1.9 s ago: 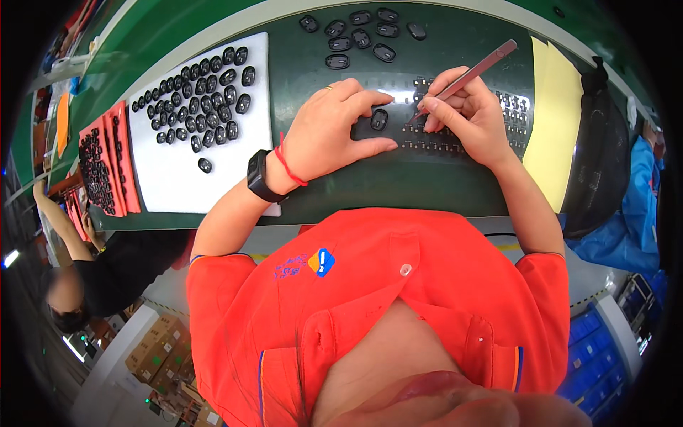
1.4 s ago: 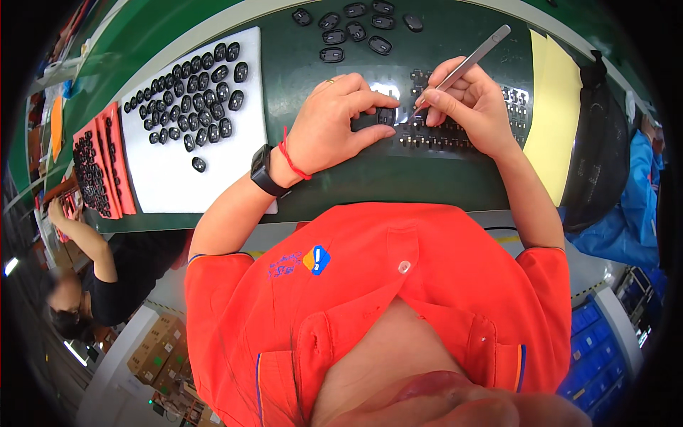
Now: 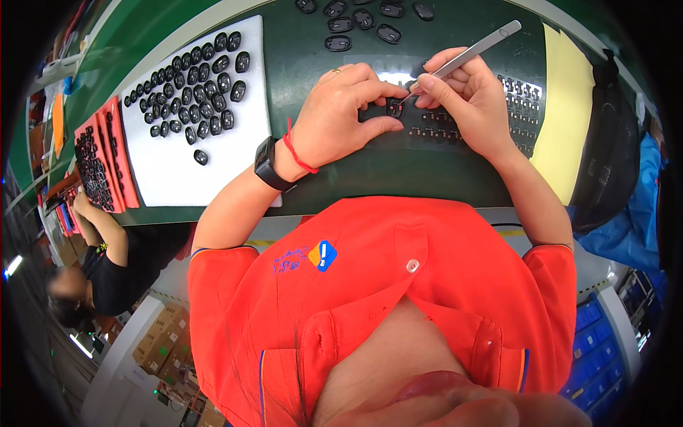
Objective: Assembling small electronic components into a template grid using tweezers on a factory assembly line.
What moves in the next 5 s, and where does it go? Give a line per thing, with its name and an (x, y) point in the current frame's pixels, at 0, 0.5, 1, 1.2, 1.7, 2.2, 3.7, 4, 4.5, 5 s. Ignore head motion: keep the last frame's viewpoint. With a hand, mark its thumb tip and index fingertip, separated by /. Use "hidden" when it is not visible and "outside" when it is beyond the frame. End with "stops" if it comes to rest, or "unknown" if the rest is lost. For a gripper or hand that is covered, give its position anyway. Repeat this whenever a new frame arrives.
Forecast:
metal tweezers: (461, 60) (462, 60) (464, 64) (471, 86) (480, 95) (471, 78) (469, 63) (452, 64) (468, 66) (468, 63)
black oval plastic shell: hidden (394, 107) (394, 107) (394, 107) (394, 108) (394, 108) hidden hidden hidden (179, 144)
black oval plastic shell: hidden hidden hidden hidden hidden hidden (130, 14) (130, 14) outside (340, 137)
right hand: (428, 81)/(429, 65) (427, 82)/(428, 67) (425, 87)/(427, 73) (425, 97)/(427, 86) (433, 104)/(434, 95) (433, 97)/(434, 87) (435, 82)/(439, 70) (424, 83)/(426, 66) (440, 81)/(442, 67) (438, 78)/(442, 66)

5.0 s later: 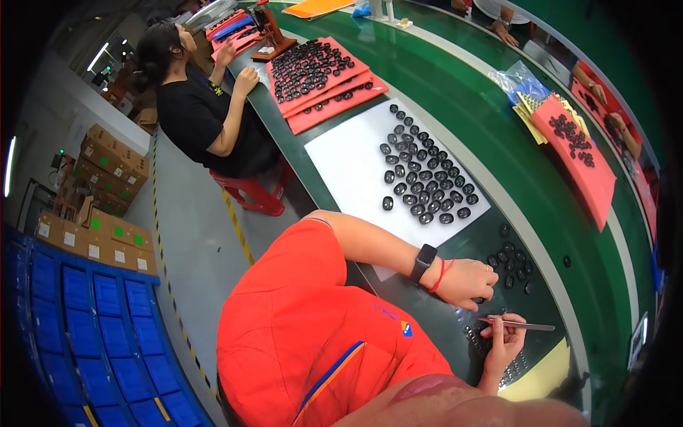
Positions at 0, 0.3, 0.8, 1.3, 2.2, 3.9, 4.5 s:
black oval plastic shell: (479, 299) (479, 300) (496, 302) (493, 311) (492, 314) (483, 319) (488, 318)
left hand: (472, 306)/(483, 300) (470, 311)/(485, 302) (467, 305)/(481, 297) (466, 314)/(480, 308) (466, 316)/(482, 309) (461, 320)/(479, 314) (466, 321)/(474, 315)

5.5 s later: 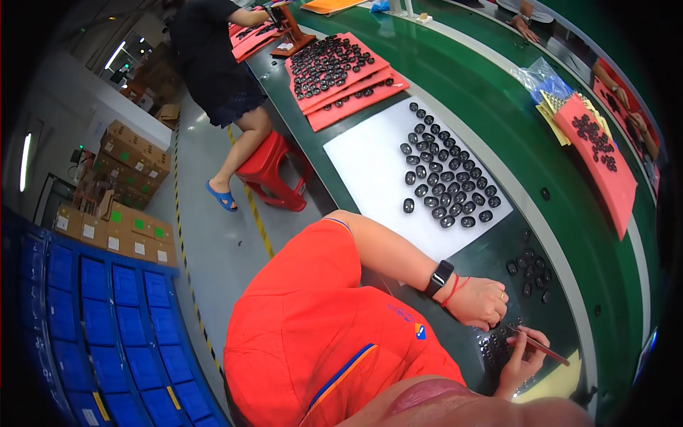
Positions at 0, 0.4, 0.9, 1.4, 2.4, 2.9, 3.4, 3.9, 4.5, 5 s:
metal tweezers: (540, 346) (538, 345) (532, 335) (526, 335) (531, 335) (534, 333) (531, 336) (534, 339) (536, 335) (541, 334)
black oval plastic shell: (496, 323) (492, 326) (492, 320) (489, 320) (392, 161) stops
black oval plastic shell: (526, 235) (526, 235) (526, 235) (526, 235) (526, 235) (526, 235) (525, 231) (494, 312) (492, 306) (492, 306)
left hand: (483, 331)/(487, 324) (482, 334)/(491, 328) (479, 324)/(499, 317) (477, 323)/(496, 317) (404, 162)/(395, 142) (511, 222)/(518, 208) (521, 237)/(531, 230) (483, 318)/(497, 309) (462, 97)/(460, 68) (347, 3)/outside
right hand: (523, 334)/(529, 331) (526, 336)/(531, 332) (512, 330)/(519, 325) (505, 330)/(511, 325) (517, 328)/(521, 323) (513, 329)/(520, 323) (514, 332)/(520, 327) (514, 332)/(520, 329) (521, 327)/(527, 323) (528, 330)/(534, 327)

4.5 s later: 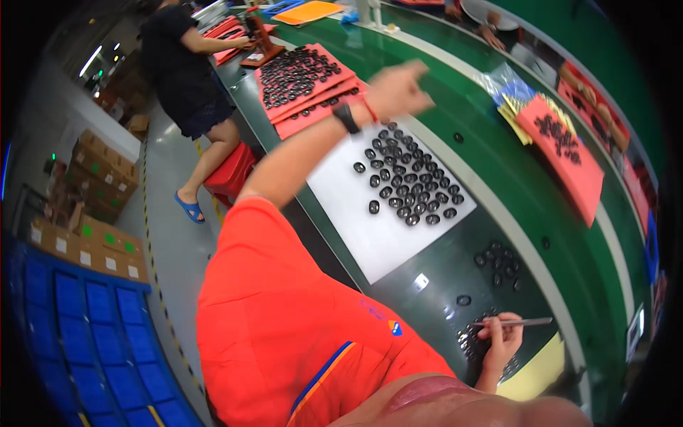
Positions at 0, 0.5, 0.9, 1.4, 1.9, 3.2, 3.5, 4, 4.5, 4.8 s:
black oval plastic shell: (458, 138) (458, 138) (458, 138) (458, 138) (458, 138) (458, 138) (458, 138) (509, 190) (505, 199) (489, 235)
left hand: (421, 103)/(419, 75) (313, 14)/(306, 0) (419, 47)/(415, 42) (339, 398)/(281, 407) (359, 417)/outside (470, 187)/(481, 180) (413, 108)/(417, 101) (512, 187)/(511, 180) (503, 201)/(498, 193) (485, 234)/(487, 224)
right hand: (496, 316)/(502, 313) (504, 319)/(509, 315) (503, 323)/(509, 319) (499, 319)/(505, 315) (498, 318)/(504, 314) (507, 324)/(514, 321) (499, 322)/(507, 319) (501, 323)/(507, 320) (499, 323)/(506, 320) (494, 322)/(501, 318)

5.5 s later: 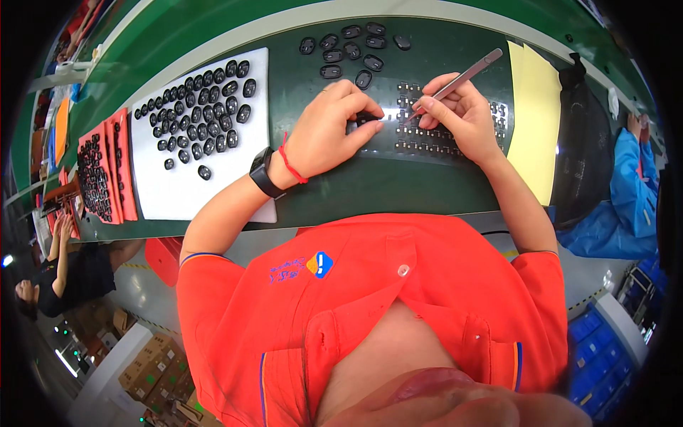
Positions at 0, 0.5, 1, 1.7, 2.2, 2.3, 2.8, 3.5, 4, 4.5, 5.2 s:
metal tweezers: (456, 83) (455, 85) (458, 83) (452, 85) (438, 90) (440, 90) (439, 93) (440, 95) (446, 139) (451, 132) (448, 113)
black oval plastic shell: (365, 118) (378, 135) stops
left hand: (375, 126)/(376, 116) (382, 154)/(392, 123) (377, 153)/(391, 125) (377, 148)/(386, 124) unknown
right hand: (430, 101)/(427, 89) (427, 103)/(426, 93) (434, 101)/(431, 89) (432, 98)/(428, 90) (413, 105)/(412, 94) (414, 105)/(412, 95) (411, 107)/(411, 97) (410, 113)/(410, 101) (406, 134)/(405, 126) (411, 135)/(408, 125) (419, 121)/(415, 113)

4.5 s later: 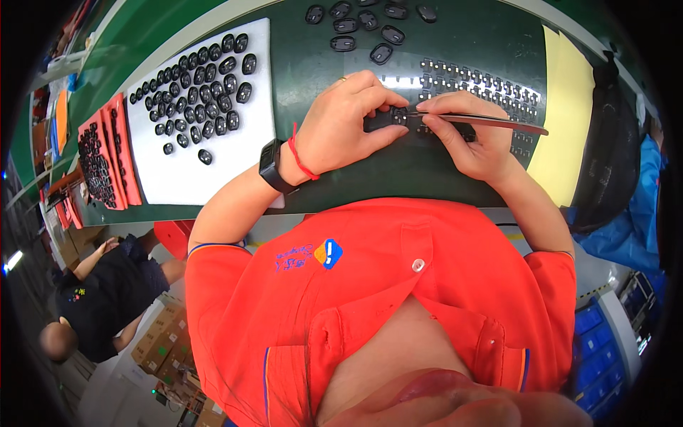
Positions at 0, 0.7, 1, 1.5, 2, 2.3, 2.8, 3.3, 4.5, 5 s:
metal tweezers: (479, 121) (478, 98) (485, 83) (486, 88) (488, 79) (496, 56) (496, 51) (493, 57) (494, 59) (474, 62)
black oval plastic shell: (398, 116) (400, 114) (311, 87) (148, 122) (146, 128) stops
black oval plastic shell: hidden hidden outside outside outside outside (412, 100) hidden (398, 103) (403, 101)
left hand: (397, 129)/(401, 107) (398, 126)/(401, 104) (311, 99)/(314, 73) (152, 121)/(138, 116) outside outside (394, 109)/(401, 93) (404, 113)/(421, 93) (392, 120)/(412, 90) (395, 117)/(410, 92)
right hand: (434, 119)/(432, 108) (444, 104)/(440, 94) (458, 91)/(455, 78) (453, 94)/(453, 80) (460, 85)/(459, 72) (465, 68)/(467, 52) (461, 62)/(463, 46) (463, 63)/(465, 52) (478, 62)/(475, 50) (442, 78)/(443, 64)

